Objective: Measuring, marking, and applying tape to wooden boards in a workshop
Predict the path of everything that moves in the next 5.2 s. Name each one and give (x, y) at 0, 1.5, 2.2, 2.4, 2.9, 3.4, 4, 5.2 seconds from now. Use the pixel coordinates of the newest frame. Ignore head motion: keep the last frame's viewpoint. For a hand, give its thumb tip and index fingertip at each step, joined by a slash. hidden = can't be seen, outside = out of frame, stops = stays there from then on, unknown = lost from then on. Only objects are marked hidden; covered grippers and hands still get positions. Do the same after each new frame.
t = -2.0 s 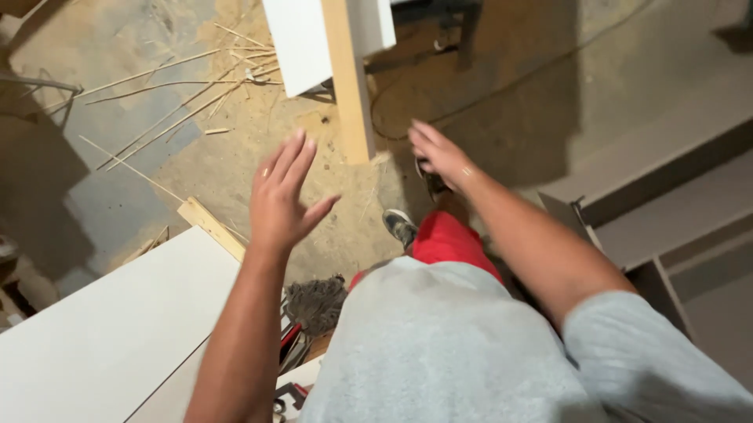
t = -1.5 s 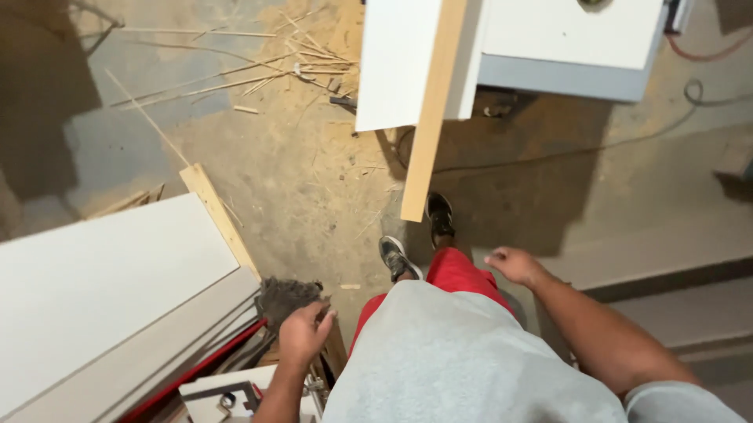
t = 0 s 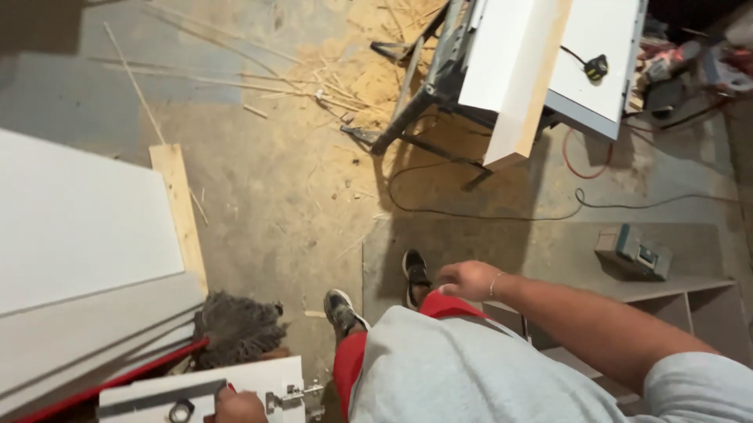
red pencil: (231, 388) (611, 195) (586, 162) (580, 167) (547, 159) (532, 169) (571, 197) (704, 153)
long white board with bare wood edge: (541, 78) (541, 78) (541, 78) (541, 78) (577, 28) (570, 25) (591, 41) outside
long white board with bare wood edge: (526, 78) (526, 78) (526, 78) (526, 78) (567, 25) (575, 12) outside outside
left hand: (239, 396)/(237, 399) (554, 185)/(559, 179) (520, 131)/(490, 133) (524, 138)/(487, 133) (534, 135)/(496, 131) (529, 138)/(498, 136) (560, 113)/(537, 97) (680, 66)/(662, 95)
right hand: (442, 289)/(441, 280) (591, 176)/(584, 156) (578, 142)/(565, 133) (568, 148)/(557, 140) (534, 144)/(530, 140) (524, 155)/(521, 153) (561, 185)/(551, 177) (696, 125)/(683, 109)

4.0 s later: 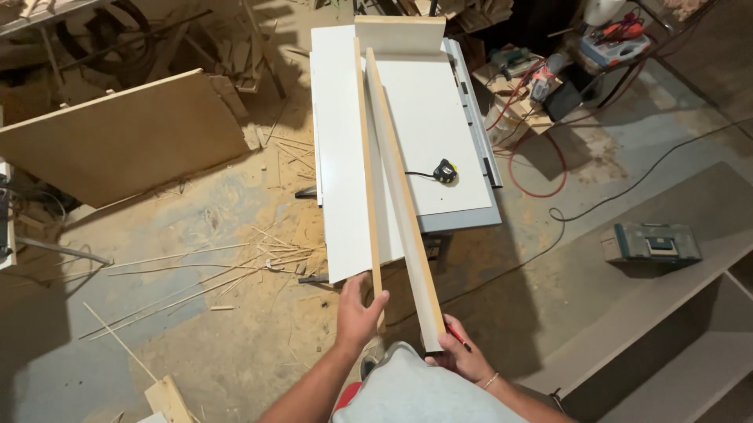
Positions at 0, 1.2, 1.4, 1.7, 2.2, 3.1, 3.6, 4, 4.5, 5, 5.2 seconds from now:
red pencil: (459, 337) (482, 333) (468, 332) (513, 327) (488, 331) (483, 321) (488, 322) (514, 308) (455, 297) (412, 299) (397, 282)
long white board with bare wood edge: (400, 188) (416, 171) (414, 168) (398, 157) (401, 152) (400, 150) (400, 151) (402, 157) (400, 183) (386, 176) (380, 177)
left hand: (384, 292)/(368, 275) (431, 243)/(446, 255) (426, 235)/(446, 243) (410, 213)/(445, 231) (409, 208)/(442, 232) (407, 205)/(440, 227) (407, 204)/(439, 233) (408, 218)/(444, 232) (422, 270)/(431, 285) (410, 359)/(404, 375) (387, 360)/(387, 371)
right hand: (438, 335)/(436, 317) (452, 318)/(451, 285) (449, 315)/(451, 280) (492, 322)/(471, 279) (460, 299)/(462, 294) (452, 285)/(452, 279) (458, 285)/(457, 282) (487, 267)/(474, 249) (429, 300)/(440, 289) (410, 292)/(419, 290) (401, 287)/(402, 282)

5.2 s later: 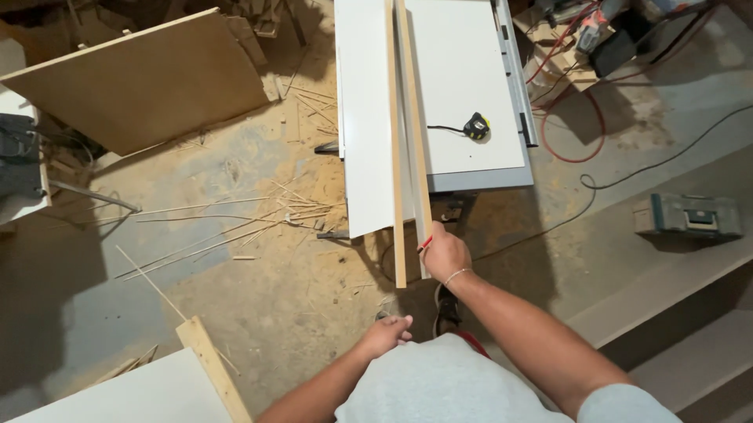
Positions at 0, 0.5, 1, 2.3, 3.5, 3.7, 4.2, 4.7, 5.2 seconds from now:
red pencil: (425, 243) (430, 247) (453, 262) (478, 297) (469, 301) (476, 304) (493, 286) (537, 300) (505, 298)
long white board with bare wood edge: (414, 132) (414, 148) (419, 152) (419, 152) (419, 152) (419, 152) (417, 138) (447, 127) (450, 118)
long white board with bare wood edge: (395, 136) (395, 136) (403, 159) (403, 159) (400, 157) (402, 154) (408, 142) stops
left hand: (410, 317)/(409, 328) (390, 294)/(391, 300) (403, 259)/(389, 257) (414, 263)/(395, 257) (415, 268)/(392, 244) (418, 266)/(398, 238) (442, 273)/(438, 264) (473, 236)/(465, 241) (476, 225)/(468, 234)
right hand: (429, 248)/(431, 243) (419, 248)/(431, 229) (437, 256)/(445, 239) (461, 286)/(451, 290) (451, 287)/(442, 279) (458, 285)/(448, 278) (486, 270)/(467, 270) (512, 277)/(499, 274) (486, 273)/(488, 273)

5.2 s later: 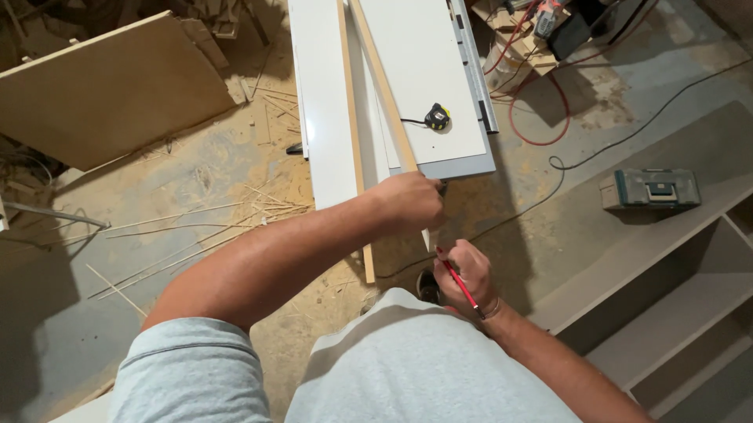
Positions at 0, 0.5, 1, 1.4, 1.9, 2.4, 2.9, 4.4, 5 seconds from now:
red pencil: (460, 283) (457, 280) (457, 280) (461, 280) (462, 280) (465, 284) (470, 292) (450, 298) (450, 293)
long white board with bare wood edge: (392, 112) (395, 115) (397, 116) (397, 116) (398, 115) (393, 119) (384, 129) (362, 135) (362, 135)
long white board with bare wood edge: (355, 134) (355, 134) (355, 134) (355, 134) (355, 134) (355, 134) (355, 134) (351, 141) (340, 141)
left hand: (425, 214)/(418, 224) (424, 212)/(418, 220) (424, 210)/(419, 219) (425, 213)/(420, 218) (428, 215)/(420, 221) (422, 222)/(417, 226) (406, 243)/(400, 249) (367, 247)/(356, 241) (361, 243)/(353, 234)
right hand: (441, 260)/(443, 260) (440, 259)/(443, 257) (436, 257)/(439, 258) (441, 257)/(444, 260) (441, 255)/(443, 258) (448, 261)/(445, 263) (447, 273)/(449, 272) (423, 286)/(424, 284) (423, 281)/(421, 273)

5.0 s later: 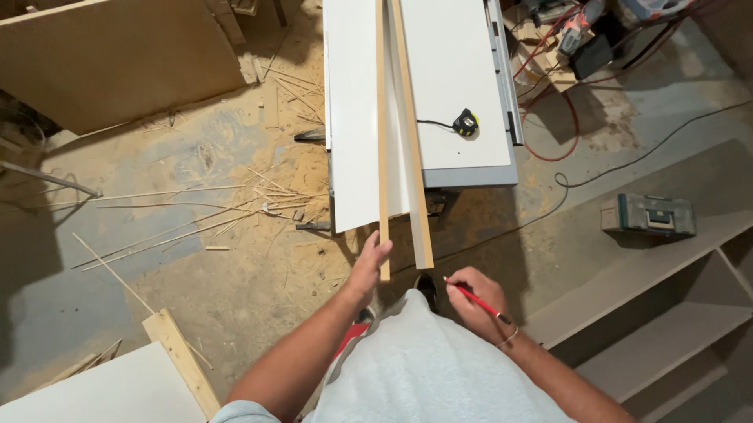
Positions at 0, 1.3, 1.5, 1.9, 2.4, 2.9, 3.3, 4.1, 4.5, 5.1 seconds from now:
red pencil: (478, 301) (436, 311) (435, 314) (436, 312) (439, 310) (441, 313) (442, 312) (444, 312) (448, 312) (489, 336)
long white board with bare wood edge: (382, 134) (389, 142) (387, 143) stops
left hand: (391, 241)/(376, 230) (404, 201)/(404, 207) (406, 202)/(405, 206) (403, 200)/(406, 205) (408, 198)/(409, 206) (411, 196)/(409, 204) (412, 197)/(409, 208) (409, 197)/(406, 208) (410, 196)/(407, 207) (402, 198)/(404, 211)
right hand: (450, 286)/(449, 278) (409, 285)/(409, 284) (408, 285)/(408, 284) (411, 286)/(408, 281) (411, 283)/(408, 278) (412, 282)/(409, 278) (416, 282)/(412, 277) (416, 282)/(413, 278) (418, 281)/(416, 277) (431, 302)/(424, 298)

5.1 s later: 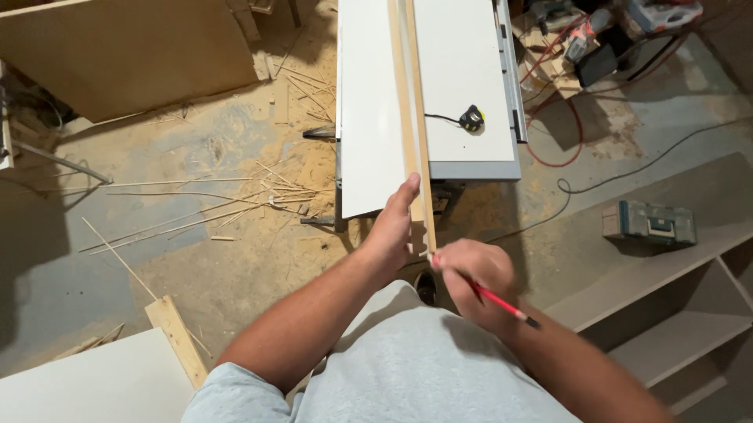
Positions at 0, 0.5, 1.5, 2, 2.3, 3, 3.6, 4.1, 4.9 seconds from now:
red pencil: (494, 298) (477, 292) (448, 281) (446, 281) (447, 281) (491, 303) (447, 281) stops
long white board with bare wood edge: (404, 115) (405, 142) (403, 130) (402, 128) (402, 128) (393, 139) (405, 134) stops
left hand: (416, 170)/(415, 189) (409, 179)/(404, 193) (415, 167)/(412, 183) (422, 166)/(415, 184) (420, 167)/(413, 185) (397, 226)/(382, 226) (413, 181)/(410, 195) (422, 174)/(416, 188) (425, 173)/(417, 189)
right hand: (440, 267)/(434, 264) (478, 394)/(459, 379) (421, 256)/(424, 253) (417, 259)/(418, 256) (421, 258)/(419, 254) (467, 285)/(465, 283) (420, 263)/(421, 258) (418, 262)/(419, 256) (413, 262)/(415, 257)

